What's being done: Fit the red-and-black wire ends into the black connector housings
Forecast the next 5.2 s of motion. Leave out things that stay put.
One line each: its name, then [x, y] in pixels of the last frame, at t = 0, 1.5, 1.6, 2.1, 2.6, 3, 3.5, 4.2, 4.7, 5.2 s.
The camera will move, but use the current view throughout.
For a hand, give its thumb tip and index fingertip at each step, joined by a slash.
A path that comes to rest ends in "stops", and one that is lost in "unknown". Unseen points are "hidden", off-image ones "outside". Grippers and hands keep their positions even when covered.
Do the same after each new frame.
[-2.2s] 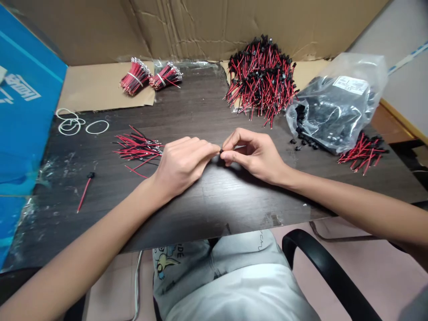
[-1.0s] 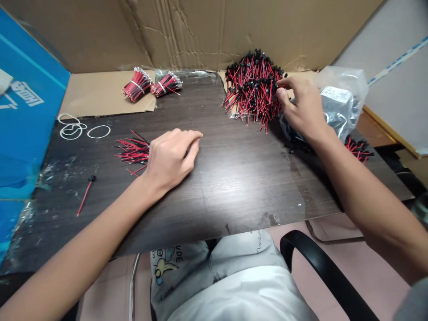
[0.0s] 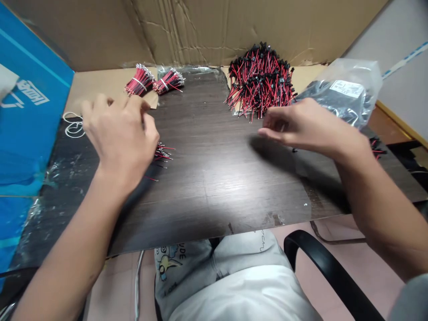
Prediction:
black wire with metal terminals: hidden hidden [177, 128] [182, 128] [190, 138] [186, 134] [200, 129] [220, 147] stops
left hand: [147, 113]/[147, 107] [170, 137]/[170, 138] [168, 136]/[170, 137] [178, 134]/[179, 134] [184, 142]/[182, 141] [180, 134]/[185, 129] [192, 134]/[196, 138] [211, 152]/[214, 150] stops
right hand: [261, 136]/[268, 136] [234, 149]/[236, 148] [233, 148]/[235, 145] [234, 146]/[237, 140] [232, 148]/[234, 143] [234, 147]/[230, 134] [232, 141]/[230, 139] [231, 155]/[235, 139] [230, 154]/[234, 142] [226, 154]/[234, 148]

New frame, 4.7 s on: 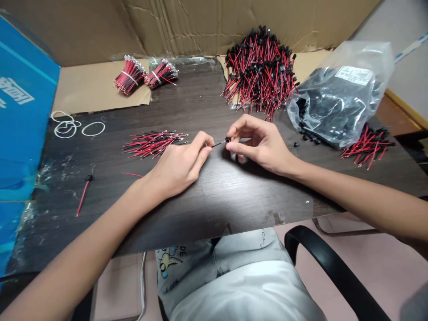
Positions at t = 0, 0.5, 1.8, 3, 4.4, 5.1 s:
black connector housing: [228, 140] [227, 143] [227, 151] [236, 133] [222, 153] [223, 156]
black wire with metal terminals: [217, 144] [218, 146] [220, 150] [220, 126] hidden hidden
left hand: [208, 151]/[211, 149] [210, 151]/[211, 149] [212, 152]/[212, 152] [182, 124]/[179, 121] [216, 155]/[222, 150] [221, 165]/[234, 164]
right hand: [226, 152]/[230, 139] [223, 152]/[231, 145] [229, 153]/[222, 146] [230, 139]/[236, 136] [219, 161]/[223, 152] [220, 164]/[224, 154]

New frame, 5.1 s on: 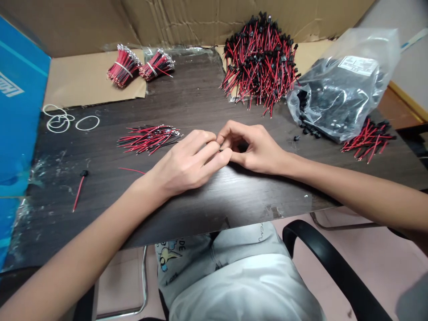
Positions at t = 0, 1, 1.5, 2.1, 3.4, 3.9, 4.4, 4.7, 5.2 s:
black connector housing: [221, 150] [219, 157] [219, 135] [220, 105] hidden hidden hidden hidden hidden
left hand: [218, 159]/[232, 158] [216, 151]/[227, 154] [217, 146]/[224, 146] [205, 136]/[212, 134] [154, 112]/[160, 115] [164, 137]/[164, 129] [158, 134]/[165, 130] [165, 139]/[168, 137] [165, 132]/[166, 135]
right hand: [218, 159]/[222, 148] [217, 166]/[224, 145] [216, 158]/[227, 145] [219, 144]/[205, 129] [299, 135]/[289, 138] [236, 141]/[232, 140] [238, 138]/[233, 138] [237, 138]/[233, 138] [231, 135]/[231, 122]

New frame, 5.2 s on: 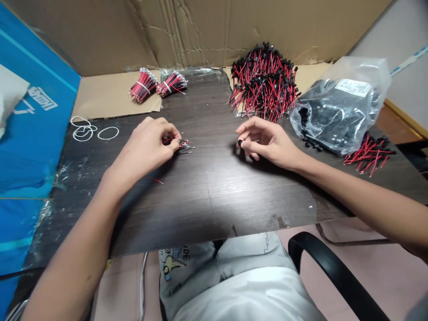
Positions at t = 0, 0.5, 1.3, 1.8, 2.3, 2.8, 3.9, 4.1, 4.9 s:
black connector housing: [240, 143] [235, 148] [233, 152] [233, 149] [237, 157] [232, 157] [231, 150] [231, 151] [227, 157]
black wire with metal terminals: hidden hidden [214, 145] [227, 153] hidden hidden [227, 152] [226, 152] [206, 162]
left hand: [178, 142]/[178, 145] [178, 142]/[178, 142] [213, 148]/[216, 148] [226, 154]/[227, 156] [231, 160]/[230, 163] [230, 158]/[229, 160] [225, 156]/[227, 155] [225, 156]/[226, 156] [229, 161]/[226, 148]
right hand: [239, 147]/[238, 135] [236, 155]/[234, 145] [232, 160]/[231, 151] [234, 159]/[234, 148] [235, 175]/[244, 157] [232, 175]/[238, 162] [234, 160]/[234, 152] [232, 160]/[232, 152] [229, 160]/[229, 159]

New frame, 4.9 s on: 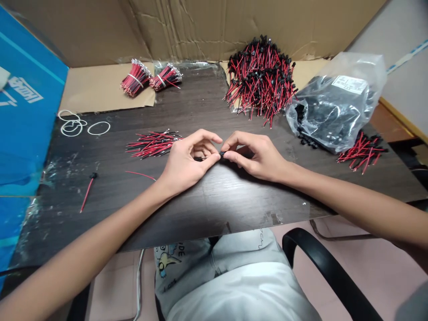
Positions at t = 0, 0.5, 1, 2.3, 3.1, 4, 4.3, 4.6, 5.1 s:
black connector housing: [222, 154] [222, 152] [228, 137] [227, 144] [219, 155] [217, 157] [219, 154] stops
black wire with metal terminals: [201, 159] [200, 158] [211, 137] [212, 144] hidden hidden hidden hidden hidden
left hand: [224, 158]/[221, 145] [224, 156]/[219, 143] [199, 159]/[186, 154] [193, 159]/[202, 147] [211, 157]/[221, 152] [212, 158]/[221, 153] [213, 156]/[223, 148] [214, 155]/[223, 147] [217, 155]/[224, 148]
right hand: [224, 157]/[224, 156] [220, 158]/[225, 154] [226, 144]/[235, 140] [225, 149]/[230, 147] [219, 163]/[223, 158] [218, 163]/[223, 160] [218, 161]/[224, 156] stops

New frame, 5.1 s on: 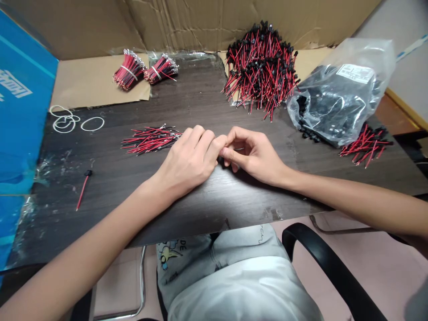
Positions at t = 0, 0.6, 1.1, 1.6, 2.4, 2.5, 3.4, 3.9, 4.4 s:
left hand: [215, 150]/[222, 143] [211, 153]/[226, 138] [214, 148]/[230, 131] [213, 149]/[228, 132] [213, 145]/[223, 129] [214, 145]/[216, 137] [213, 148]/[213, 148] [218, 149]/[219, 150] [217, 148]/[219, 151]
right hand: [214, 157]/[225, 153] [218, 154]/[225, 156] [219, 152]/[224, 147] [219, 152]/[224, 145] [220, 151]/[226, 147] [222, 149]/[227, 145] [220, 151]/[225, 145] [221, 150]/[224, 147] [219, 154]/[224, 149]

